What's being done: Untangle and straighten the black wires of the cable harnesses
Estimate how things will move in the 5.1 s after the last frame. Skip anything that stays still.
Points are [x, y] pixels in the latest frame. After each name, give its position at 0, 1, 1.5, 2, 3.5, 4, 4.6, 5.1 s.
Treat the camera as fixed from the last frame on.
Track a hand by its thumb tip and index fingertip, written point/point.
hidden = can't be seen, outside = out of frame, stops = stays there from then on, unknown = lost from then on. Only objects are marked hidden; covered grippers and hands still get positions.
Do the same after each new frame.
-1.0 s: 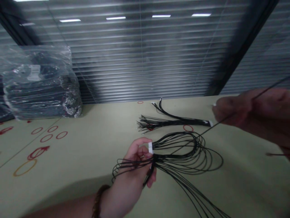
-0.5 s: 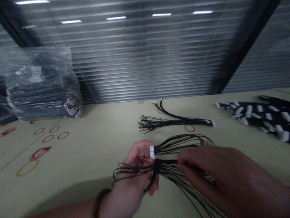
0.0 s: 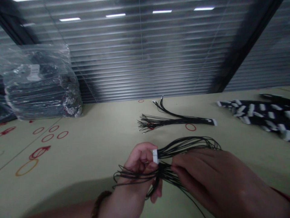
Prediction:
black wire harness with white connector: [167, 165] [167, 167] [163, 153] [164, 155] [167, 160] [167, 161] [168, 170] [170, 172]
left hand: [160, 161]/[158, 154] [157, 163]/[156, 156] [152, 152]/[150, 146] [152, 150]/[149, 147] [158, 155]/[155, 151] [155, 157]/[153, 153] [156, 167]/[156, 158] [161, 170]/[161, 163]
right hand: [184, 168]/[176, 172] [175, 165]/[175, 173] [202, 150]/[192, 144] [191, 190]/[192, 198] unknown

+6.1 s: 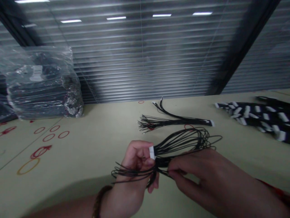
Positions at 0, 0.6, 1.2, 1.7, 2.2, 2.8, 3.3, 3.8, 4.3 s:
black wire harness with white connector: [164, 161] [164, 164] [164, 164] [163, 154] [164, 156] [168, 166] [168, 167] [169, 169] [170, 173]
left hand: [153, 155]/[152, 152] [155, 160]/[154, 153] [155, 161]/[153, 154] [153, 151]/[150, 145] [154, 155]/[151, 150] [156, 160]/[154, 153] [155, 163]/[154, 155] [156, 163]/[155, 154] [159, 171]/[155, 158]
right hand: [177, 172]/[176, 185] [171, 173]/[165, 185] [176, 171]/[173, 184] unknown

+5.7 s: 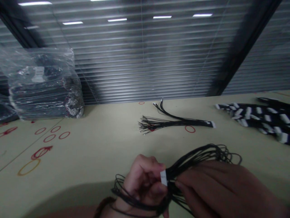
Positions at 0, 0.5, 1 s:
black wire harness with white connector: [173, 182] [169, 172] [164, 157]
left hand: [163, 186]/[162, 170] [159, 168]/[157, 160] [154, 155]/[150, 150]
right hand: [196, 180]/[183, 193] [186, 171]/[178, 176] [178, 174]/[175, 185]

